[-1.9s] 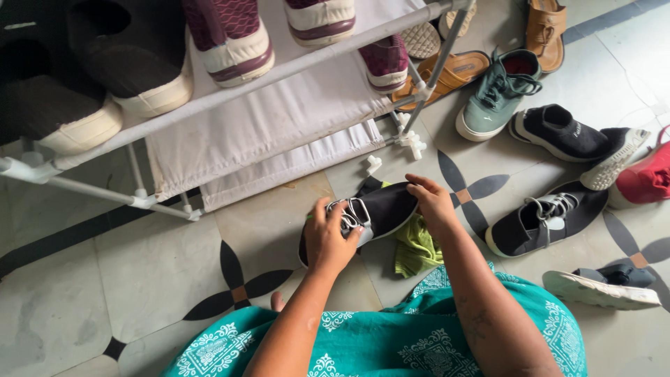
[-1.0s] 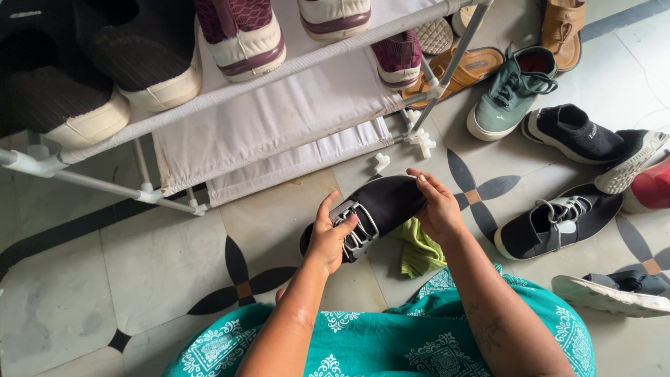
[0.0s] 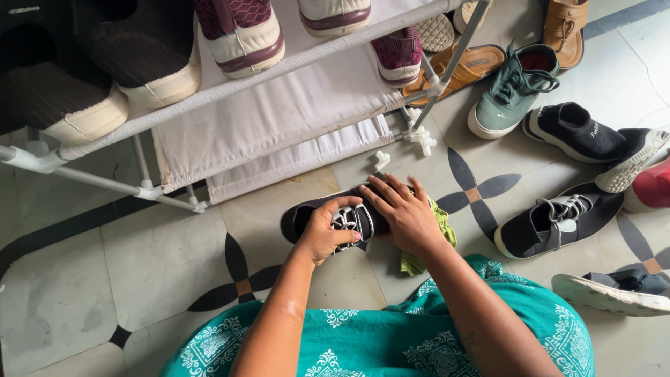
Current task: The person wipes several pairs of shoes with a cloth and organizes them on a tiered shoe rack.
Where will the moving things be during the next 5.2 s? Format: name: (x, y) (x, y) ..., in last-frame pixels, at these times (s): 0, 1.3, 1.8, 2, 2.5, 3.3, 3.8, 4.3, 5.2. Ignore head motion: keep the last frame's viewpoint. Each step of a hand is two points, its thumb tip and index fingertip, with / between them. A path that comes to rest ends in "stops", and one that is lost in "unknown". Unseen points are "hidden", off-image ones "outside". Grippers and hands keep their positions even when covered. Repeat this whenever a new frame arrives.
black sneaker with grey-white laces: (352, 219) (346, 209) (349, 201) (348, 203) (347, 203) (349, 214) (353, 199) (354, 198) (381, 186)
left hand: (358, 238)/(359, 202) (339, 220)/(333, 188) (340, 208)/(331, 187) (329, 203)/(320, 189) (309, 185)/(304, 182) (347, 218)/(314, 204) (337, 205)/(335, 199) (325, 208)/(323, 203) (355, 235)/(351, 234)
right hand: (377, 233)/(363, 185) (391, 238)/(386, 187) (397, 224)/(389, 181) (399, 223)/(389, 182) (394, 224)/(386, 185) (395, 229)/(396, 182) (392, 196)/(411, 164) (365, 219)/(379, 204) (378, 218)/(370, 211)

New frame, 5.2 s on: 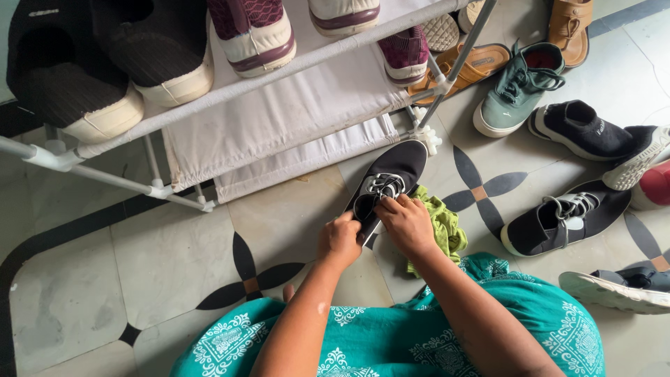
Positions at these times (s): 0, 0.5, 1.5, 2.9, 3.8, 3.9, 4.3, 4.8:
black sneaker with grey-white laces: (387, 186) (382, 186) (398, 221) (383, 203) (379, 198) (377, 197) (390, 206) (390, 233)
left hand: (361, 235)/(357, 235) (369, 239)/(357, 235) (356, 239)/(355, 234) (375, 235)/(358, 220) (369, 241)/(366, 220) (369, 241)/(365, 233) (377, 248)/(368, 213) (364, 257)/(342, 211)
right hand: (384, 218)/(376, 211) (389, 210)/(386, 197) (391, 234)/(387, 210) (400, 197)/(412, 206) (386, 213)/(400, 178) (388, 212)/(397, 178) (391, 213)/(407, 187) (397, 284)/(410, 225)

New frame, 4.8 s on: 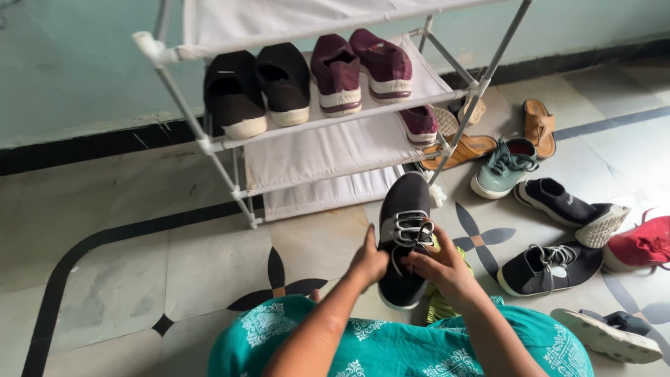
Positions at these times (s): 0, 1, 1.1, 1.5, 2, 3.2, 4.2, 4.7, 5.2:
black sneaker with grey-white laces: (405, 239) (296, 173) (290, 171) (286, 160) (270, 164) (252, 162) stops
black sneaker with grey-white laces: (551, 268) (551, 268) (551, 268) (551, 268) (551, 268) (551, 268) (537, 254) (400, 224) (385, 244)
left hand: (385, 256)/(368, 224) (291, 191)/(268, 177) (283, 183)/(267, 173) (258, 189)/(259, 186) (248, 191)/(258, 188) (304, 203)/(305, 196) (343, 237)/(334, 223) (317, 214)/(311, 210) (334, 219)/(321, 217)
right hand: (416, 253)/(424, 219) (307, 223)/(305, 206) (300, 212)/(301, 195) (279, 172)/(285, 156) (261, 171)/(265, 157) (494, 224)/(507, 211) (505, 236)/(501, 231) (463, 223)/(454, 220) (423, 230)/(419, 221)

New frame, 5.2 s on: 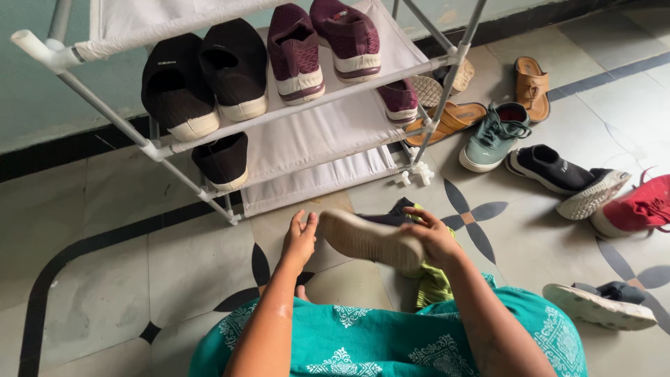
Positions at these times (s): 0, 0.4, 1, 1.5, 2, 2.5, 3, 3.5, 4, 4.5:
black sneaker with grey-white laces: (372, 238) (344, 231) (340, 219) (367, 218) (360, 223) (359, 226) (349, 224) (357, 228) stops
left hand: (315, 216)/(303, 212) (298, 204)/(302, 211) (306, 206)/(304, 196) (340, 224)/(335, 195) (328, 211)/(329, 206) (327, 211)/(329, 204) (308, 209)/(309, 204) (318, 213)/(317, 206) (322, 215)/(321, 207) (322, 216)/(321, 209)
right hand: (409, 222)/(405, 211) (367, 274)/(364, 271) (378, 229)/(368, 242) (394, 220)/(391, 216) (384, 247)/(378, 216) (387, 231)/(377, 224) (391, 234)/(388, 216) (378, 239)/(374, 238) (385, 239)/(387, 223) (381, 238)/(381, 224)

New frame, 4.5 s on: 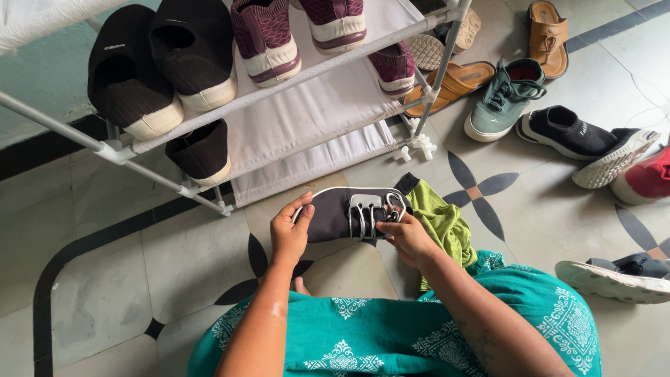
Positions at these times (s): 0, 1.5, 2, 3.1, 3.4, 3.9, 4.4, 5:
black sneaker with grey-white laces: (353, 215) (360, 205) (360, 216) (290, 209) (314, 222) (325, 241) (318, 225) (306, 224)
lime green cloth: (445, 225) (445, 225) (445, 225) (313, 203) (386, 246) (315, 200) (348, 187) (431, 214)
left hand: (311, 207)/(311, 199) (347, 226)/(313, 178) (333, 210)/(317, 189) (292, 207)/(288, 180) (287, 199)/(282, 176) (310, 204)/(319, 208) (305, 201)/(307, 185) (288, 195)/(281, 183)
right hand: (379, 225)/(378, 209) (396, 204)/(402, 191) (393, 202)/(404, 192) (328, 235)/(324, 219) (400, 236)/(401, 227) (342, 223)/(331, 210) (364, 211)/(366, 191) (428, 232)/(427, 220)

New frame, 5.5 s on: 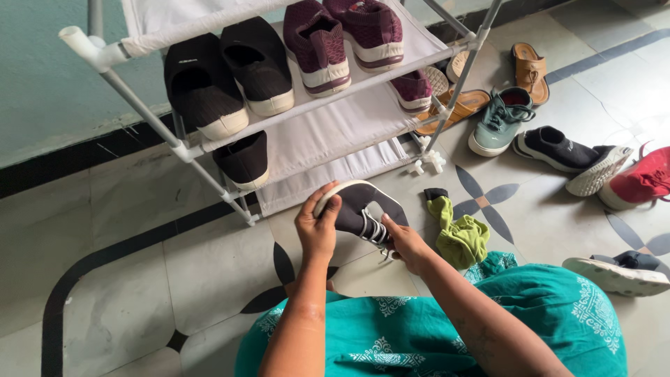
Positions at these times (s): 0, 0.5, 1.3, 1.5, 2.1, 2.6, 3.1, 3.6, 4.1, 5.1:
black sneaker with grey-white laces: (363, 213) (379, 217) (373, 213) (374, 215) (371, 213) (372, 215) (369, 222) (366, 224) (361, 223) (360, 222)
left hand: (337, 196)/(333, 185) (338, 196)/(336, 188) (334, 200)/(331, 193) (336, 200)/(332, 192) (337, 197)/(333, 190) (338, 197)/(331, 191) (325, 205)/(321, 202) (338, 207)/(321, 194) (393, 251)/(384, 234) (382, 230)/(382, 219)
right hand: (383, 216)/(378, 237) (399, 230)/(395, 214) (405, 229)/(407, 213) (402, 231)/(400, 220) (404, 223)/(412, 217) (397, 224)/(394, 223) (404, 214)/(407, 212) (404, 215)/(398, 210) (403, 223)/(391, 204) (391, 238)/(383, 218)

